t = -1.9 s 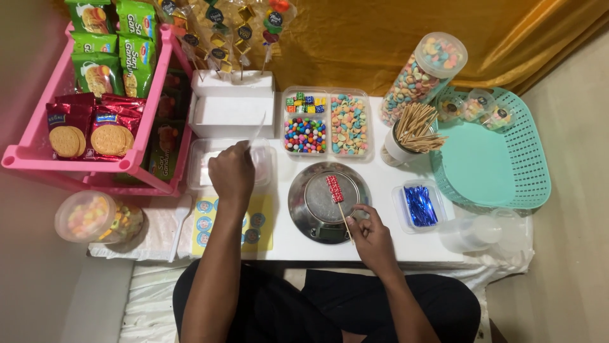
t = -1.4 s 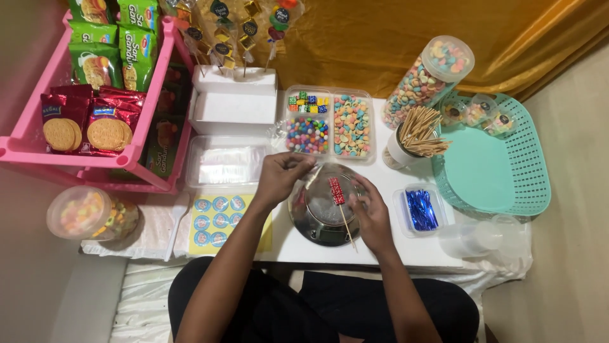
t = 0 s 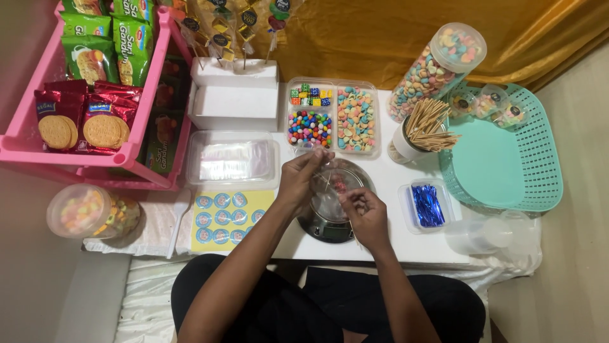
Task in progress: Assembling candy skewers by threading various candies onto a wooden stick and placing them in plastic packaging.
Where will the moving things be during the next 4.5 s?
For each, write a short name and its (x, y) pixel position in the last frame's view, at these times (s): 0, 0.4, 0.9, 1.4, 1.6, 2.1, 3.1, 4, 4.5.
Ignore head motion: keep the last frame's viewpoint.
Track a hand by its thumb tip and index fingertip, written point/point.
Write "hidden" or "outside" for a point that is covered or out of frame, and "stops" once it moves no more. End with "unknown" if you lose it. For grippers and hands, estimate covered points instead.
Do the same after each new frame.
clear plastic bag: (326, 181) (325, 178) (326, 180) (329, 167) (329, 185) (333, 177) (328, 184) (340, 185) (344, 185)
left hand: (319, 150)/(325, 153) (310, 145)/(322, 146) (311, 147)/(316, 151) (326, 161)/(329, 145) (321, 156)/(322, 154) (334, 159)/(343, 152) (334, 163)/(337, 163) (343, 166)/(345, 170) (336, 164)/(340, 164)
right hand: (339, 199)/(343, 197) (345, 194)/(341, 202) (320, 211)/(334, 185) (352, 196)/(347, 186) (342, 195)/(341, 180) (354, 191)/(349, 194) (343, 207)/(346, 198) (339, 202)/(340, 198) (344, 203)/(354, 199)

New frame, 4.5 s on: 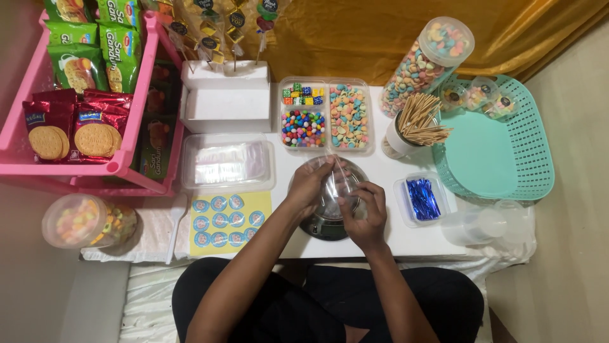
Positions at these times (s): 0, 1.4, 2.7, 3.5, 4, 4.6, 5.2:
clear plastic bag: (338, 180) (346, 184) (329, 179) (317, 161) (319, 158) (321, 153) (330, 169)
left hand: (329, 159)/(333, 160) (343, 164)/(343, 164) (326, 152)/(330, 141) (316, 143)/(315, 134) (315, 140)/(311, 132) (323, 144)/(319, 132) (333, 161)/(342, 155)
right hand: (338, 198)/(349, 194) (344, 185)/(365, 177) (323, 197)/(339, 179) (346, 224)/(355, 227) (354, 231)/(347, 232) (356, 234)/(349, 233) (352, 221)/(344, 220)

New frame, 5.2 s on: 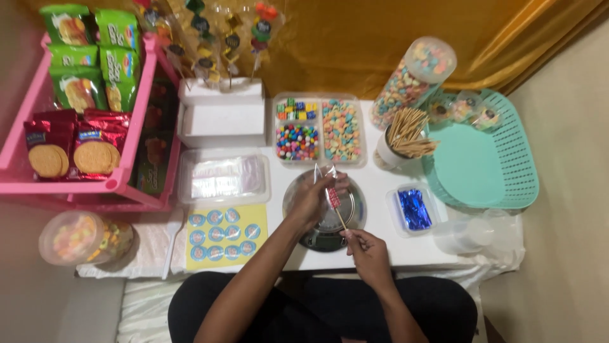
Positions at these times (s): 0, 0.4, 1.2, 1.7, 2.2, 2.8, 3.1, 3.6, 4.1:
red candy skewer: (336, 204) (334, 203) (332, 190) (334, 189) (333, 193) (335, 191) stops
clear plastic bag: (326, 185) (335, 192) (334, 197) (335, 197) (335, 200) (342, 200) stops
left hand: (329, 177)/(337, 171) (334, 183)/(343, 177) (340, 187)/(345, 181) (342, 189)/(348, 184) (342, 189)/(348, 186) (345, 192)/(351, 191) (348, 196)/(355, 195) (349, 197)/(356, 194) (349, 196)/(358, 202)
right hand: (348, 235)/(341, 234) (340, 229)/(333, 227) (343, 222)/(334, 225) (343, 223)/(334, 224) (357, 222)/(343, 224) (343, 222)/(339, 236) (338, 229)/(336, 229) stops

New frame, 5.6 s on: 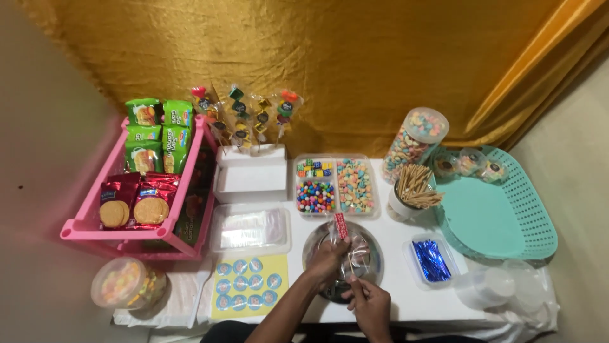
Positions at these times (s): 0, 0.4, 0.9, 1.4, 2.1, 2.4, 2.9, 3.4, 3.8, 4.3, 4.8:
left hand: (348, 239)/(352, 253) (347, 241)/(359, 244) (355, 248)/(366, 252) (352, 248)/(356, 262) (350, 256)/(355, 266) (350, 256)/(347, 272) (348, 249)/(348, 264) (346, 252)/(353, 262) (348, 254)/(357, 255) (347, 259)/(356, 258) (352, 257)/(361, 265)
right hand: (352, 282)/(345, 284) (360, 282)/(354, 292) (361, 230)/(355, 228) (355, 225)/(350, 227) (357, 251)/(359, 244) (344, 256)/(348, 252) (357, 253)/(360, 245) (355, 288)/(350, 287) (356, 286)/(351, 288) (359, 282)/(356, 283) (358, 278)/(353, 282)

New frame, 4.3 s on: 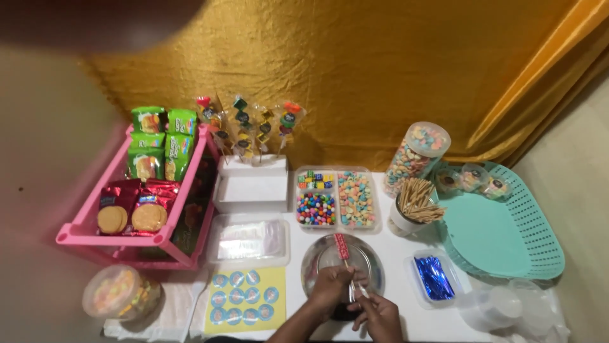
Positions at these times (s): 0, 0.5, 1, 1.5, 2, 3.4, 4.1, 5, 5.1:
red candy skewer: (344, 254) (346, 255) (342, 258) (345, 270) (342, 259) hidden hidden (353, 294) (353, 295)
clear plastic bag: (345, 261) (347, 263) (348, 264) (351, 272) (349, 274) (359, 267) (355, 276) (357, 284) (357, 286)
left hand: (349, 272)/(358, 273) (354, 270)/(363, 280) (325, 252)/(320, 256) (344, 270)/(345, 258) (342, 274)/(347, 261) (347, 273)/(351, 268) (346, 264)/(348, 260) (348, 287)/(354, 282) (351, 287)/(354, 277)
right hand: (360, 297)/(356, 299) (359, 293)/(354, 297) (359, 294)/(354, 299) (362, 296)/(369, 294) (344, 288)/(359, 275) (354, 288)/(354, 283) (344, 295)/(354, 289) (354, 295)/(364, 286) (354, 297)/(358, 291)

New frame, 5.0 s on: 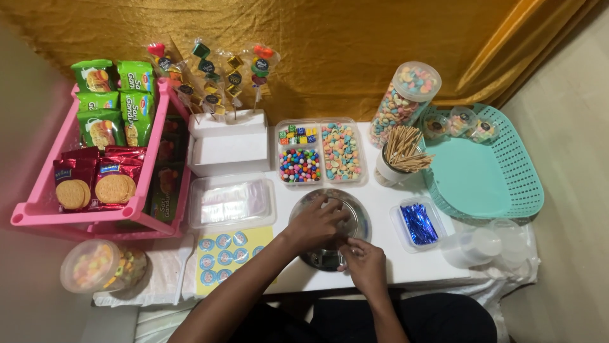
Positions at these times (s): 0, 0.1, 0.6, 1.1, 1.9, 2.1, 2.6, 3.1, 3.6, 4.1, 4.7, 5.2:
red candy skewer: (340, 250) (339, 251) (337, 225) (343, 220) (331, 205) (334, 202) (321, 191) (330, 199) stops
clear plastic bag: (344, 240) (343, 242) (335, 225) (341, 220) (333, 211) (335, 209) (324, 198) (330, 205) stops
left hand: (335, 244)/(340, 238) (337, 244)/(340, 233) (332, 240)/(331, 243) (345, 232)/(348, 234) (331, 216)/(337, 221) (331, 212)/(334, 215) (321, 200)/(324, 204) (327, 210)/(327, 210) (328, 210)/(328, 211) (325, 211)/(326, 212) stops
right hand: (341, 251)/(351, 241) (341, 252)/(344, 246) (342, 244)/(345, 241) (346, 242)/(351, 235) (341, 224)/(346, 214) (344, 196)/(338, 196) (318, 183)/(321, 189) (330, 182)/(332, 179) (324, 198)/(330, 179) (371, 198)/(370, 192) (412, 219)/(414, 218) (415, 213)/(413, 212)

